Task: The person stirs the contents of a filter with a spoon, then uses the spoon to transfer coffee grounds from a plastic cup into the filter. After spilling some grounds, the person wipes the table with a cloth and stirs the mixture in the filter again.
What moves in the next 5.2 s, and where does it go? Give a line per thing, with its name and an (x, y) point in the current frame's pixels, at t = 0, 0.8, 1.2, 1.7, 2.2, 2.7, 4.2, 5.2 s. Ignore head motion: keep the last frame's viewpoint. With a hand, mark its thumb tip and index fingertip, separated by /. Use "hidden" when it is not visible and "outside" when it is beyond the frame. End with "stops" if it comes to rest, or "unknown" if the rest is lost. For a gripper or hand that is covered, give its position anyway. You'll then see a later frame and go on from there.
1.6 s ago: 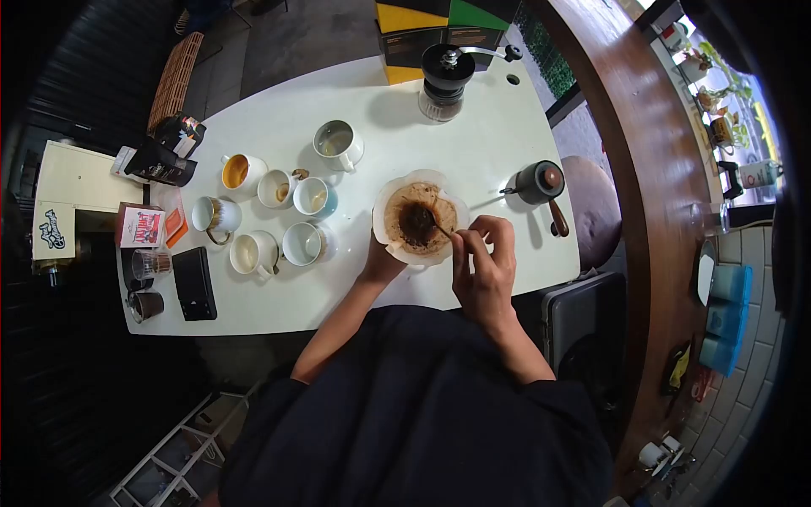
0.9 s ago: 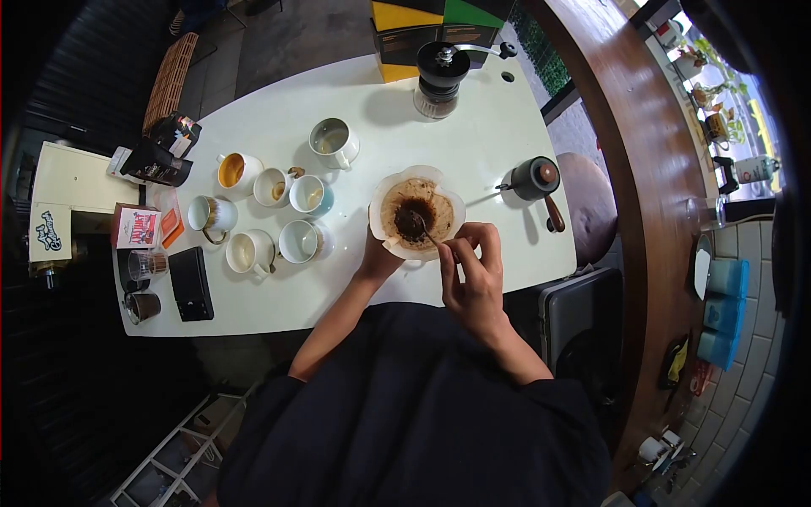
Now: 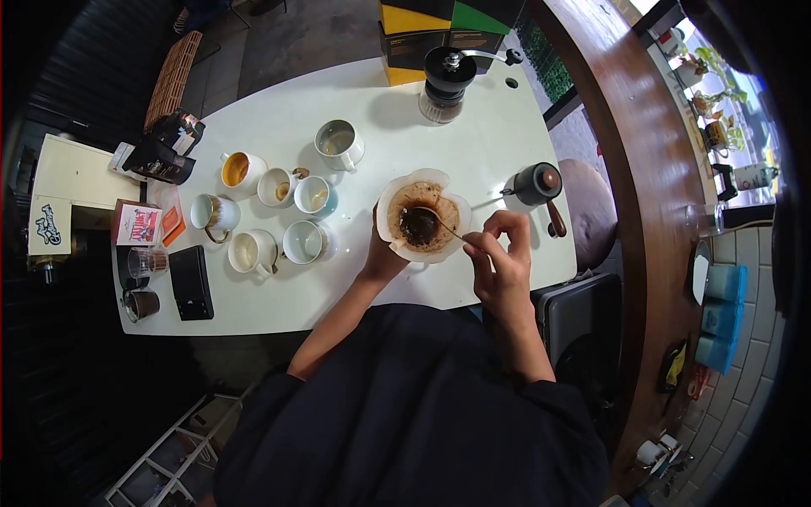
right hand: (466, 246)/(471, 240) (477, 229)/(484, 236) (468, 236)/(475, 239) (484, 224)/(490, 231) (467, 215)/(475, 218) (457, 236)/(464, 226) (447, 255)/(454, 249) (473, 230)/(479, 238)

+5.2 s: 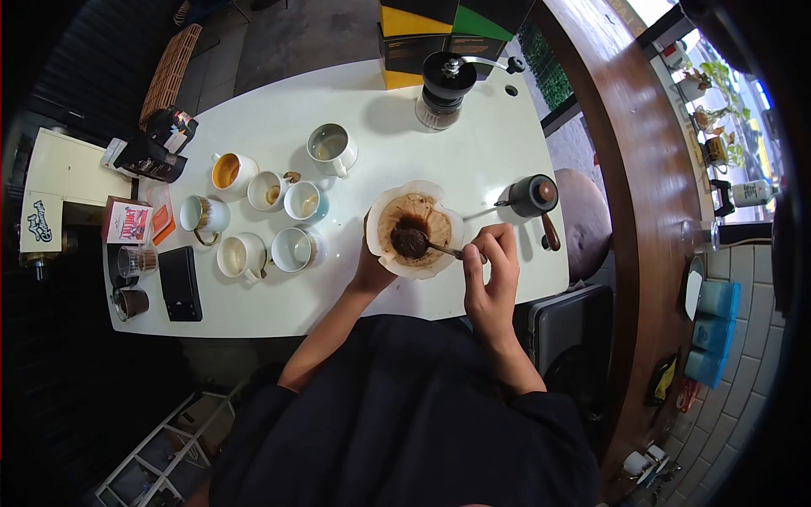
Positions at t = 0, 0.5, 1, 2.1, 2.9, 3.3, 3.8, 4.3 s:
metal spoon: (442, 248) (447, 246) (460, 239) (433, 252) (427, 254) stops
right hand: (465, 247)/(471, 255) (461, 253)/(469, 256) (490, 235)/(493, 246) (435, 262)/(445, 251) (433, 267)/(437, 257) (431, 271)/(437, 267) (431, 273)/(437, 270) (436, 270)/(442, 265)

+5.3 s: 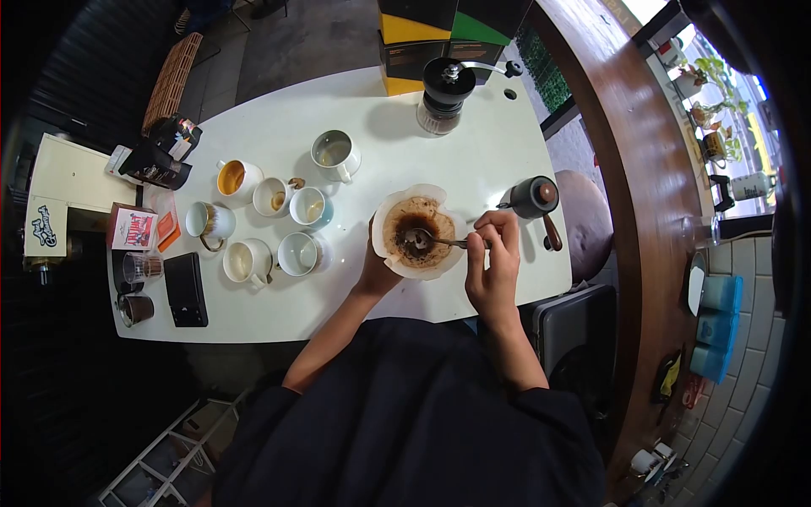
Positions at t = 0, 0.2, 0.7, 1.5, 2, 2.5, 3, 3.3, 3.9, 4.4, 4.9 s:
white coffee dripper with paper filter: (418, 233) (419, 234) (418, 232) (422, 228) (414, 227) (412, 224) (411, 221) (412, 224) (273, 332) (166, 401) (141, 391)
metal spoon: (447, 242) (453, 241) (432, 255) (442, 248) (456, 248) (449, 238) (464, 250) (459, 251) (295, 364) (160, 426) (130, 409)
left hand: (429, 255)/(403, 210) (428, 255)/(403, 210) (430, 257)/(403, 210) (432, 251)/(418, 214) (431, 253)/(384, 205) (431, 264)/(387, 212) (447, 254)/(413, 217) (448, 253)/(411, 217) (313, 347)/(276, 329) (188, 409)/(161, 401) (156, 395)/(133, 397)
right hand: (469, 235)/(473, 240) (466, 244)/(474, 245) (433, 269)/(439, 255) (452, 252)/(467, 250) (484, 265)/(486, 253) (471, 243)/(466, 220) (478, 267)/(480, 241) (476, 257)/(470, 247) (319, 360)/(299, 362) (167, 428)/(160, 426) (137, 411)/(130, 409)

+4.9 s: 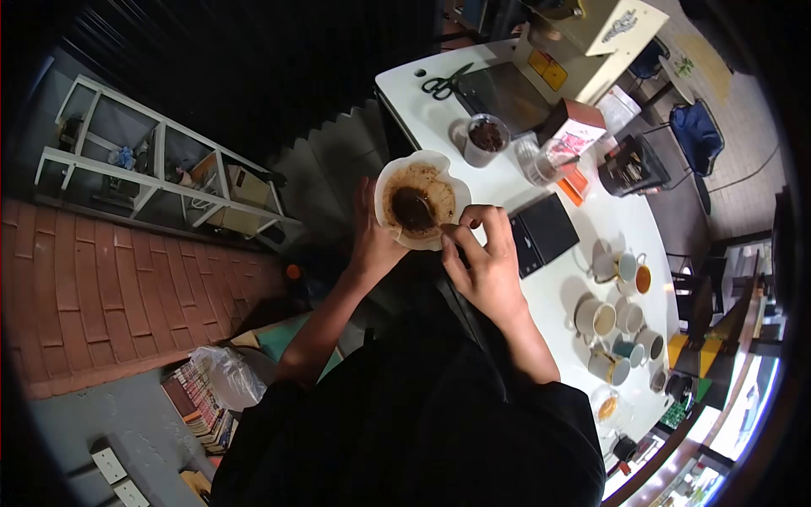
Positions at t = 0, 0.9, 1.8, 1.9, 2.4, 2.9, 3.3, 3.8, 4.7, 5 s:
white coffee dripper with paper filter: (421, 202) (422, 125) (434, 122) (434, 123) (426, 129) (412, 139) (415, 145) (418, 138) (417, 132) (411, 134)
metal spoon: (436, 223) (431, 126) (434, 124) (434, 121) (461, 127) (515, 129) (510, 124) (436, 136) (441, 121) (424, 124)
left hand: (426, 234)/(397, 183) (426, 144)/(406, 108) (440, 148)/(412, 95) (437, 149)/(411, 95) (433, 156)/(407, 107) (422, 162)/(393, 128) (420, 168)/(393, 132) (428, 166)/(386, 117) (427, 162)/(396, 108) (418, 162)/(376, 119)
right hand: (447, 246)/(450, 232) (435, 137)/(437, 124) (442, 134)/(442, 126) (444, 129)/(445, 123) (485, 128)/(477, 128) (521, 136)/(524, 132) (515, 139)/(515, 126) (448, 158)/(450, 138) (462, 145)/(450, 123) (436, 146)/(433, 128)

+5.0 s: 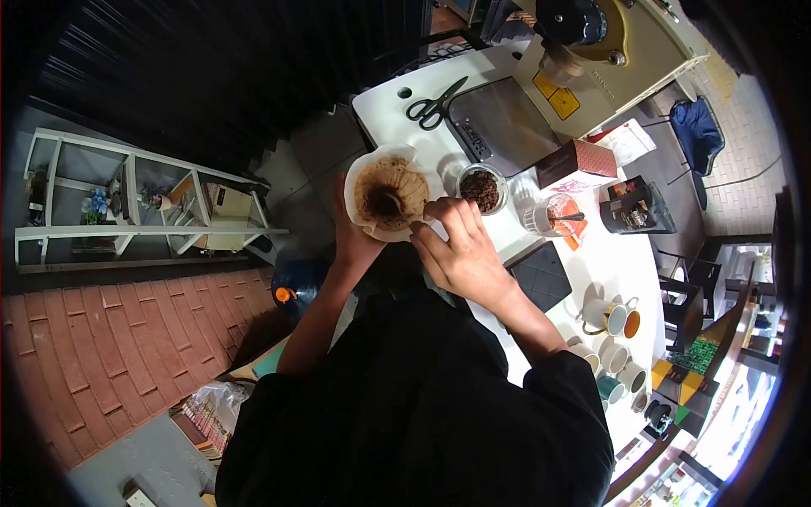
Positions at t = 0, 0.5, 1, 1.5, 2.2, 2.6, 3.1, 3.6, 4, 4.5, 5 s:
white coffee dripper with paper filter: (393, 194) (398, 198) (403, 200) (405, 206) (383, 220) (382, 232) (406, 310) (489, 429) (572, 464) (613, 457) (617, 446)
metal spoon: (405, 218) (400, 228) (395, 233) (415, 223) (509, 198) (519, 219) (435, 379) (494, 484) outside (616, 500) (621, 486)
left hand: (402, 227)/(351, 176) (407, 220)/(387, 186) (406, 217)/(383, 181) (401, 224)/(373, 180) (400, 244)/(376, 206) (400, 255)/(365, 211) (410, 335)/(397, 297) (472, 445)/(491, 424) (548, 480)/(576, 460) (596, 469)/(614, 456) (601, 460)/(617, 445)
right hand: (420, 245)/(416, 227) (409, 247)/(408, 231) (401, 256)/(405, 235) (427, 229)/(429, 222) (524, 212)/(526, 209) (529, 242)/(530, 231) (451, 391)/(453, 387) (494, 488)/(499, 491) outside (616, 504)/(620, 500) (619, 489)/(623, 486)

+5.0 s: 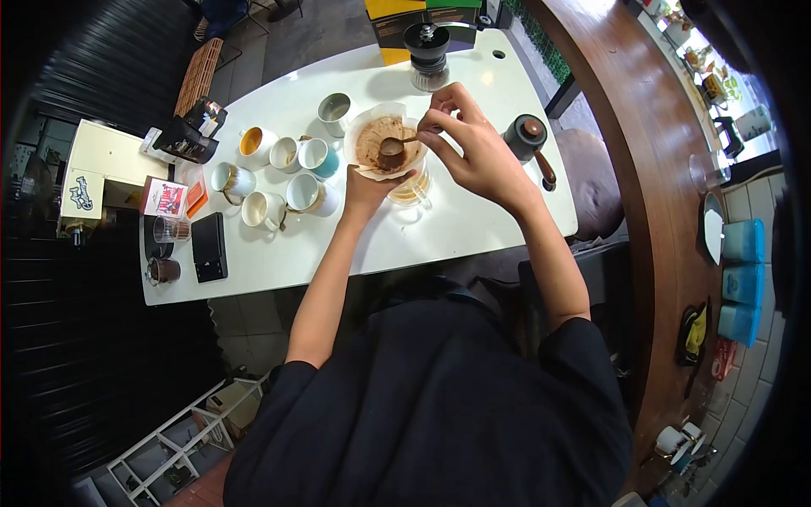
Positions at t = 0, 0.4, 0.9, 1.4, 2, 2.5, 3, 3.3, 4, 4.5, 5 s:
white coffee dripper with paper filter: (387, 143) (387, 150) (387, 155) (389, 158) (388, 161) (392, 158) (398, 160) (397, 157) (394, 159) stops
metal spoon: (409, 139) (409, 139) (405, 165) (404, 154) (403, 163) (397, 163) (396, 157) (388, 165) (387, 151) (395, 157) (401, 148)
left hand: (413, 172)/(392, 140) (417, 179)/(390, 142) (414, 181)/(389, 148) (413, 182)/(390, 149) (412, 183)/(392, 152) (413, 180)/(396, 150) (411, 181)/(406, 156) (410, 180)/(405, 156) (408, 184)/(398, 152) (412, 175)/(388, 140) (411, 178)/(392, 146)
right hand: (424, 140)/(426, 130) (418, 144)/(419, 134) (419, 175)/(421, 163) (426, 168)/(412, 153) (417, 175)/(412, 161) (413, 175)/(406, 157) (409, 169)/(406, 155) (403, 180)/(401, 168) (401, 163)/(401, 152) (414, 167)/(407, 155) (418, 157)/(412, 144)

